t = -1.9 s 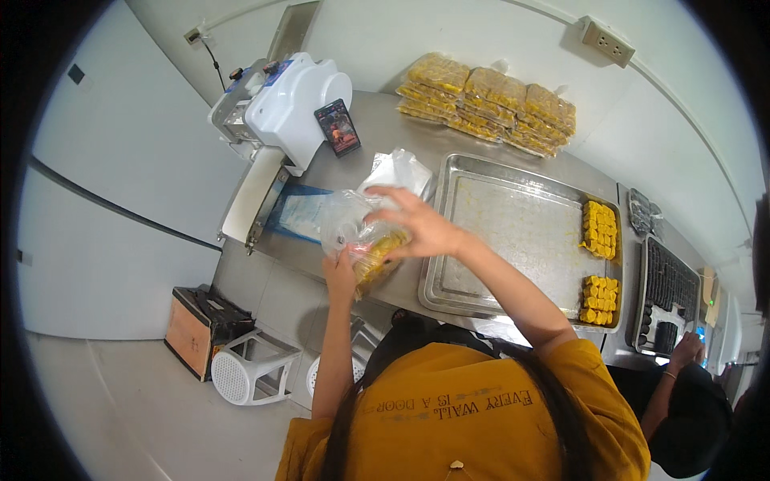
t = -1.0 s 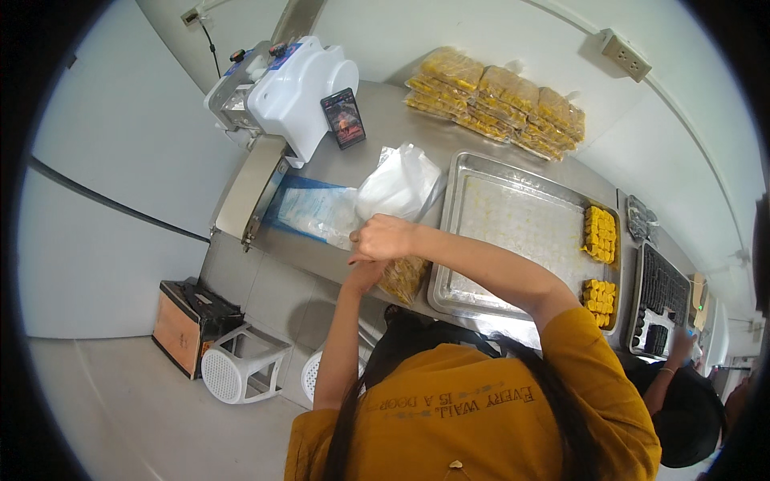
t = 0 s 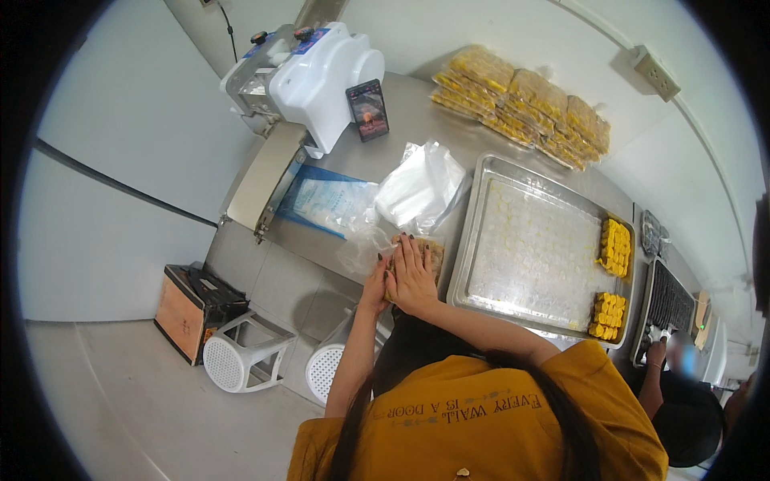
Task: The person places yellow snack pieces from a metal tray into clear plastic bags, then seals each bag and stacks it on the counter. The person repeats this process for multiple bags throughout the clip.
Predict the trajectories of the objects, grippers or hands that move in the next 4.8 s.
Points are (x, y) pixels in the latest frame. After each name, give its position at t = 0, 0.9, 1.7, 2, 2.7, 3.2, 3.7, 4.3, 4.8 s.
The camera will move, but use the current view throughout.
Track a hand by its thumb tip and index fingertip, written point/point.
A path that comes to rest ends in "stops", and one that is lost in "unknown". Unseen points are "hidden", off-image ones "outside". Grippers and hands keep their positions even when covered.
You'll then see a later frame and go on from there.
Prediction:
clear bag filled with yellow snacks: (415, 261) (406, 285) (554, 286) (456, 313) (408, 270) (410, 257) (422, 264) (402, 264) (402, 265)
left hand: (381, 257)/(395, 253) (404, 253)/(410, 252) (505, 269)/(522, 279) (440, 271)/(436, 267) (398, 267)/(397, 257) (407, 260)/(408, 249) (416, 258)/(422, 255) (403, 265)/(407, 259) (406, 267)/(405, 261)
right hand: (389, 275)/(400, 243) (412, 260)/(398, 242) (496, 261)/(495, 254) (460, 273)/(444, 263) (414, 270)/(413, 268) (419, 262)/(422, 256) (436, 261)/(439, 256) (418, 264)/(422, 259) (418, 268)/(423, 264)

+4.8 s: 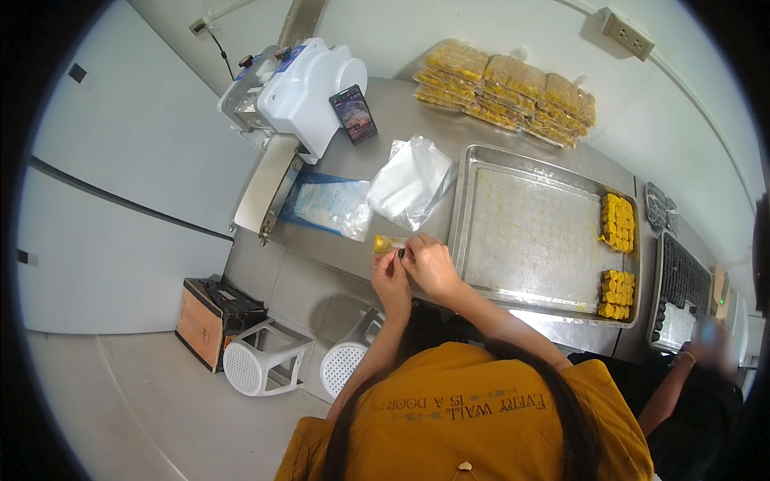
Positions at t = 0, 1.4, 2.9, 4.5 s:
clear bag filled with yellow snacks: (393, 254) (427, 237) (583, 153) (583, 149)
left hand: (398, 256)/(398, 250) (406, 230)/(405, 226) (394, 308)/(396, 294) (414, 177)/(412, 178)
right hand: (408, 255)/(413, 251) (429, 235)/(426, 202) (595, 168)/(595, 165) (445, 159)/(437, 151)

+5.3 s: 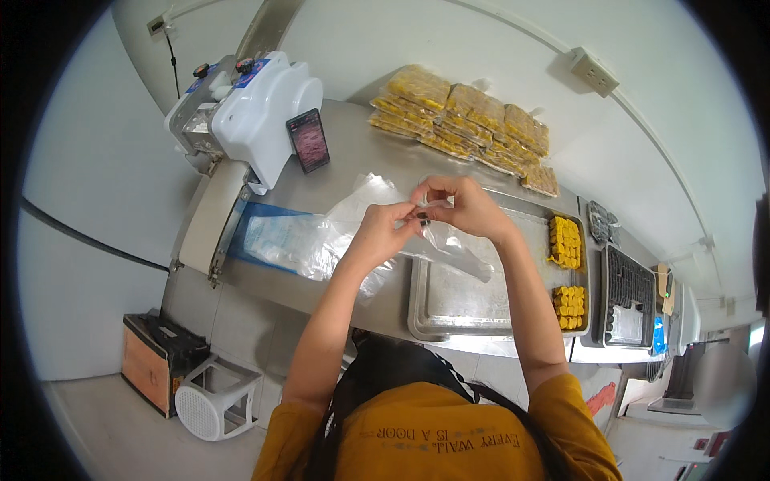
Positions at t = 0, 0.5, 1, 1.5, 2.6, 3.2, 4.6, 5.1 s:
empty clear plastic bag: (427, 244) (404, 254) (392, 254) (390, 248) (370, 259) (368, 252) (364, 244) (373, 243)
empty clear plastic bag: (427, 244) (404, 254) (392, 254) (390, 248) (370, 259) (368, 252) (364, 244) (373, 243)
left hand: (416, 226)/(417, 217) (395, 208)/(395, 208) (402, 209)/(404, 209) (398, 200)/(401, 207) (386, 217)/(377, 208) (396, 254)/(397, 251) (401, 278)/(401, 246) (409, 242)/(387, 217)
right hand: (431, 208)/(428, 201) (432, 201)/(437, 214) (439, 217)/(432, 210) (434, 205)/(428, 203) (420, 241)/(425, 240) (409, 244)/(412, 248) (413, 240)/(411, 237) (408, 203)/(418, 208)

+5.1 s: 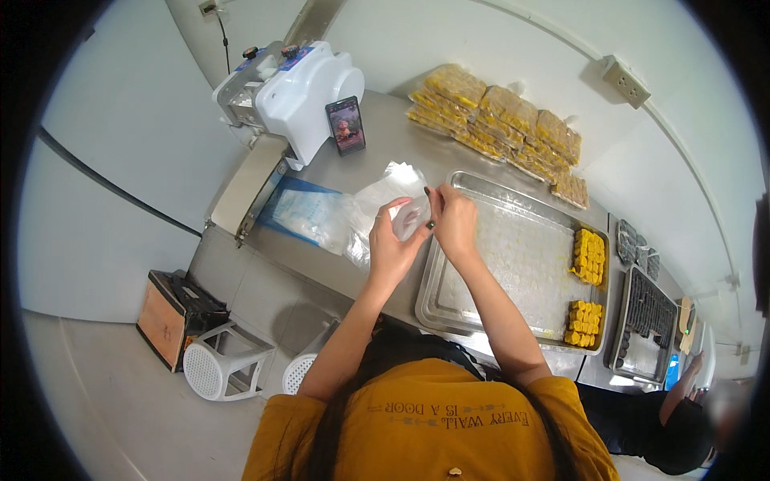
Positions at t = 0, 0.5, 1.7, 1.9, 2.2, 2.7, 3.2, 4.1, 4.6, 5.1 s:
empty clear plastic bag: (391, 222) (395, 228) (391, 240) (391, 239) (394, 239) (396, 243) (403, 241) (405, 240) (411, 230) (415, 234)
empty clear plastic bag: (391, 222) (395, 228) (397, 236) (398, 235) (400, 236) (402, 238) (406, 238) (409, 237) (415, 226) (420, 234)
left hand: (425, 226)/(406, 199) (386, 214)/(402, 224) (372, 235)/(374, 242) (389, 240)/(390, 240) (390, 238)/(390, 239) (393, 233)/(393, 235) (397, 228)/(398, 242) (407, 234)/(405, 227) (399, 241)/(394, 232) (399, 244)/(403, 240)
right hand: (429, 189)/(439, 196) (392, 244)/(396, 242) (413, 238)/(412, 236) (412, 235)/(414, 237) (418, 230)/(414, 226) (419, 238)/(418, 235) (427, 217)/(419, 228) (429, 247)/(424, 232) (421, 245)/(428, 240) (421, 238)/(420, 233)

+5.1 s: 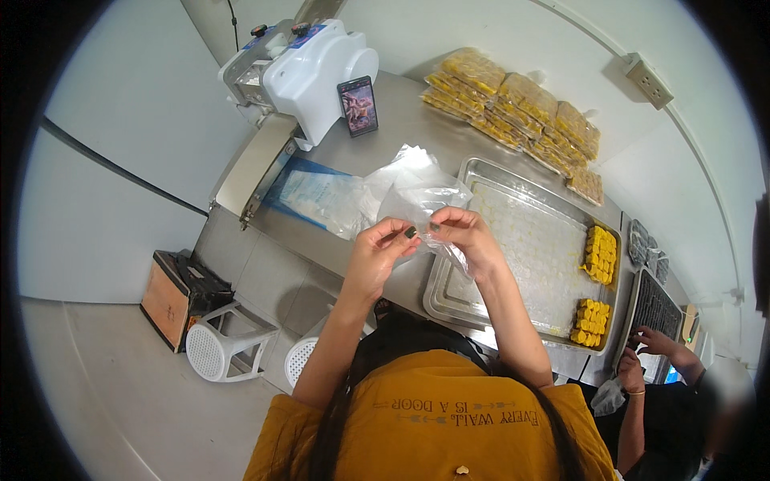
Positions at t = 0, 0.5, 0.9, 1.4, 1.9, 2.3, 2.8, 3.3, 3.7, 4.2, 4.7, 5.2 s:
empty clear plastic bag: (427, 222) (395, 223) (432, 231) (406, 239) (448, 243) (437, 241) (361, 209) (174, 253) (273, 188) (444, 235) (494, 253) (478, 271)
empty clear plastic bag: (433, 222) (461, 214) (453, 234) (468, 237) (465, 243) (455, 241) (414, 200) (354, 206) (359, 202) (376, 198) stops
left hand: (410, 232)/(414, 228) (338, 208)/(342, 204) (417, 195)/(422, 197) (368, 181)/(374, 182) (428, 206)/(432, 202) (416, 213)/(416, 199) (298, 231)/(309, 219) (190, 300)/(179, 278) (293, 219)/(290, 207) (415, 230)/(408, 222) (442, 254)/(441, 246) (446, 267)/(444, 249)
right hand: (434, 227)/(432, 222) (520, 191)/(518, 188) (495, 198)/(492, 199) (519, 200)/(515, 195) (502, 205)/(498, 204) (484, 208)/(486, 197) (472, 184)/(468, 175) (381, 177)/(377, 171) (375, 172)/(381, 148) (489, 235)/(492, 228) (539, 276)/(543, 273) (511, 282)/(522, 277)

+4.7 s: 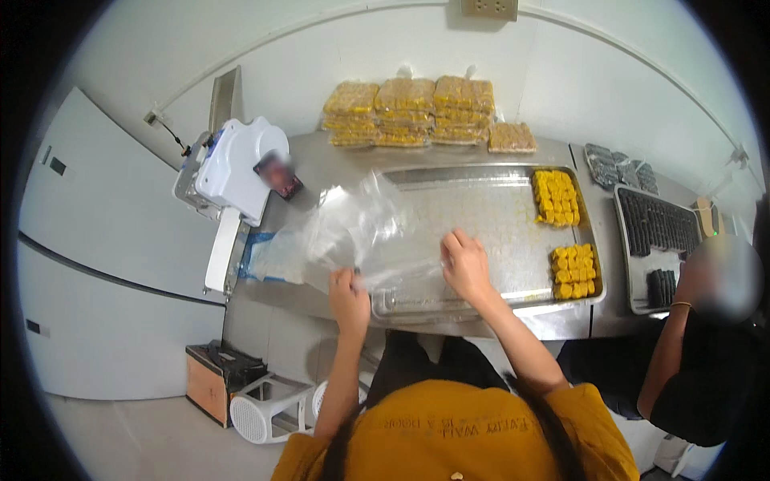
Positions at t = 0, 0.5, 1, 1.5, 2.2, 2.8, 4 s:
empty clear plastic bag: (391, 247) (407, 269) (401, 249) (431, 228) (420, 272) (485, 158) (514, 160)
block of yellow snack pieces: (556, 197) (556, 197) (556, 197) (556, 197) (555, 203) (536, 208) (533, 198)
left hand: (351, 266)/(346, 260) (374, 276)/(369, 262) (368, 271)/(374, 260) (386, 264)/(390, 256) (386, 296)/(384, 288) (526, 241)/(497, 190) (523, 226)/(515, 179)
right hand: (450, 249)/(447, 243) (447, 267)/(453, 258) (443, 221)/(436, 213) (479, 250)/(474, 240) (553, 200)/(577, 199) (548, 198)/(557, 201) (558, 189)/(537, 183)

